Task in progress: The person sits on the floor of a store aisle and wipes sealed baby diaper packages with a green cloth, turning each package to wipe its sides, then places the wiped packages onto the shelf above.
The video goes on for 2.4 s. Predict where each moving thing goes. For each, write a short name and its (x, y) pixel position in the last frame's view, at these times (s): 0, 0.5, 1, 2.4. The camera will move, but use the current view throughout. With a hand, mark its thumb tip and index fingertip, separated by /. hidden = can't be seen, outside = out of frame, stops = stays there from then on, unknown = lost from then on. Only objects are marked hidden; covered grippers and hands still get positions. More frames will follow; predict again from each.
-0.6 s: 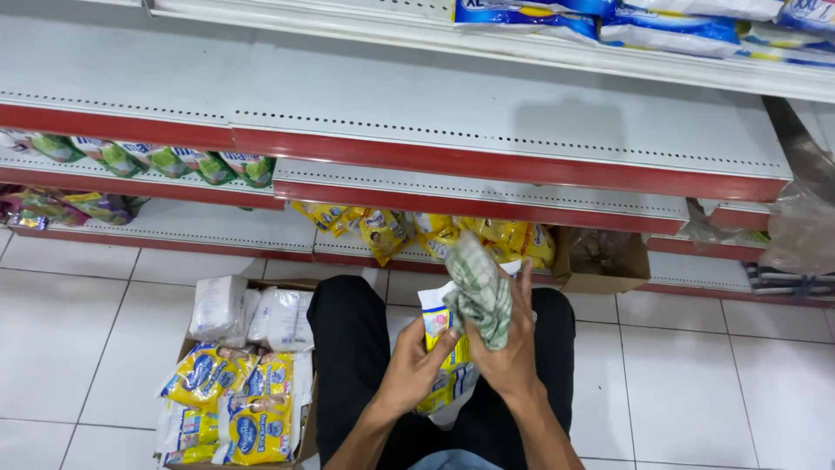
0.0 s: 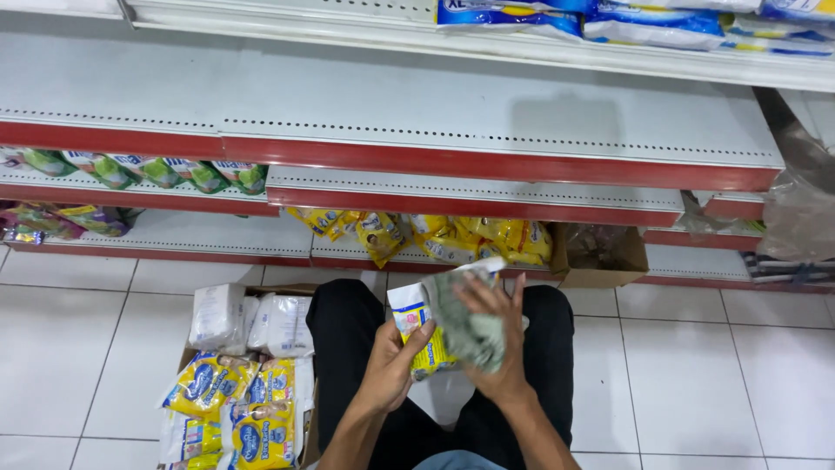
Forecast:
green checkered cloth: (467, 320) (421, 329) (400, 326) (424, 333)
yellow and white diaper package: (437, 317) (435, 282) (431, 272) (439, 278)
left hand: (427, 328)/(438, 319) (381, 298)/(431, 278) (361, 317)/(404, 271) (393, 314)/(439, 295)
right hand: (444, 336)/(469, 288) (399, 370)/(413, 301) (402, 344)/(406, 300) (404, 353)/(406, 300)

